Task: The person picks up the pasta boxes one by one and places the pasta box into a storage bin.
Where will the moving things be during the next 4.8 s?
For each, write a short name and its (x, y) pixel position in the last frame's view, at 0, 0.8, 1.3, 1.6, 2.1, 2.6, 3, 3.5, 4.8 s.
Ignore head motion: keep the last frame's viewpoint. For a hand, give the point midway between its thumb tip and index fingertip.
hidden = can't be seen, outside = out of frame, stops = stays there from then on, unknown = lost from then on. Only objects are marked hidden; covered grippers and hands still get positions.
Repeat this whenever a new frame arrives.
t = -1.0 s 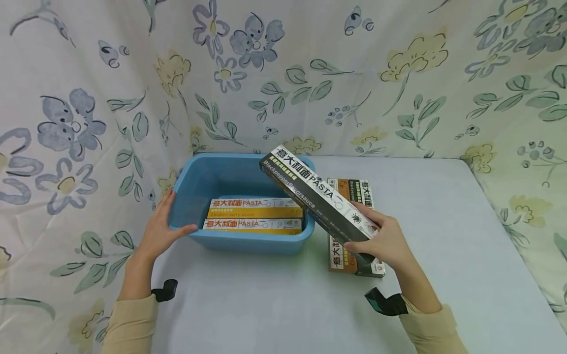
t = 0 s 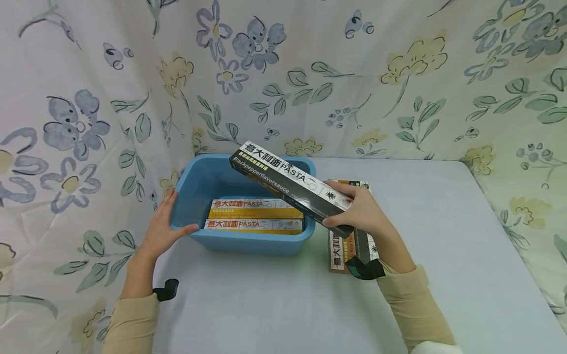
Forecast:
black and white pasta box: (293, 187) (267, 191) (254, 198) (250, 207) (241, 215) (242, 216) (250, 222) stops
black and white pasta box: (368, 246) (368, 246) (368, 246) (368, 246) (368, 246) (368, 246) (368, 246) (368, 246) (364, 225)
right hand: (324, 200) (291, 191) (266, 197) (256, 205) (246, 214) (249, 215) (249, 218) (250, 202) (372, 231)

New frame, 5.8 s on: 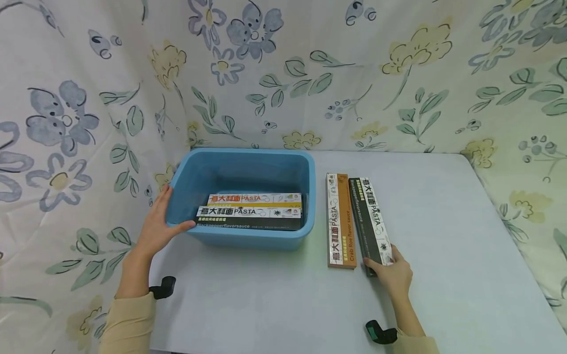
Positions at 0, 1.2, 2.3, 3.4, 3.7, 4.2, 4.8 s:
black and white pasta box: (370, 222) (377, 220) (380, 198) (345, 180) (330, 173) (300, 168) (268, 179)
right hand: (381, 253) (389, 251) (399, 233) (372, 213) (359, 204) (334, 191) (302, 185)

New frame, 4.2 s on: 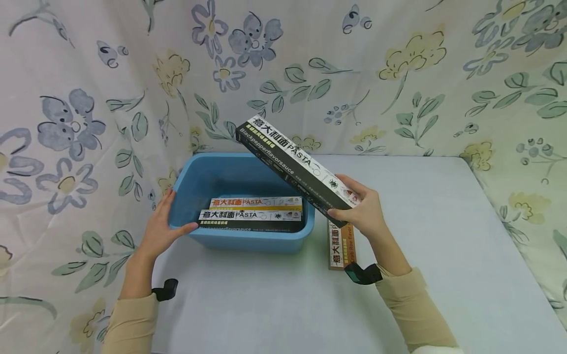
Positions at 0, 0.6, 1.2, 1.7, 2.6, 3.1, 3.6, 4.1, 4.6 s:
black and white pasta box: (299, 170) (268, 181) (258, 184) (253, 186) (249, 190) (254, 198) stops
right hand: (333, 193) (302, 187) (279, 179) (264, 178) (266, 185) (271, 176) (303, 158) (365, 180) (352, 227)

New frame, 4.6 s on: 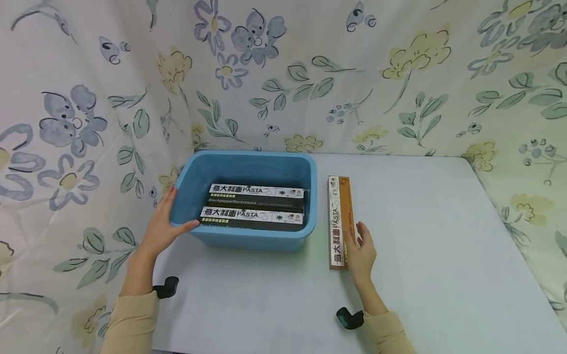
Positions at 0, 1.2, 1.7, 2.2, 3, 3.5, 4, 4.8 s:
orange and white pasta box: (341, 221) (342, 220) (344, 217) (342, 203) (336, 192) (309, 194) (291, 192) (269, 203)
right hand: (354, 227) (343, 241) (347, 236) (349, 226) (348, 215) (330, 211) (313, 206) (292, 204)

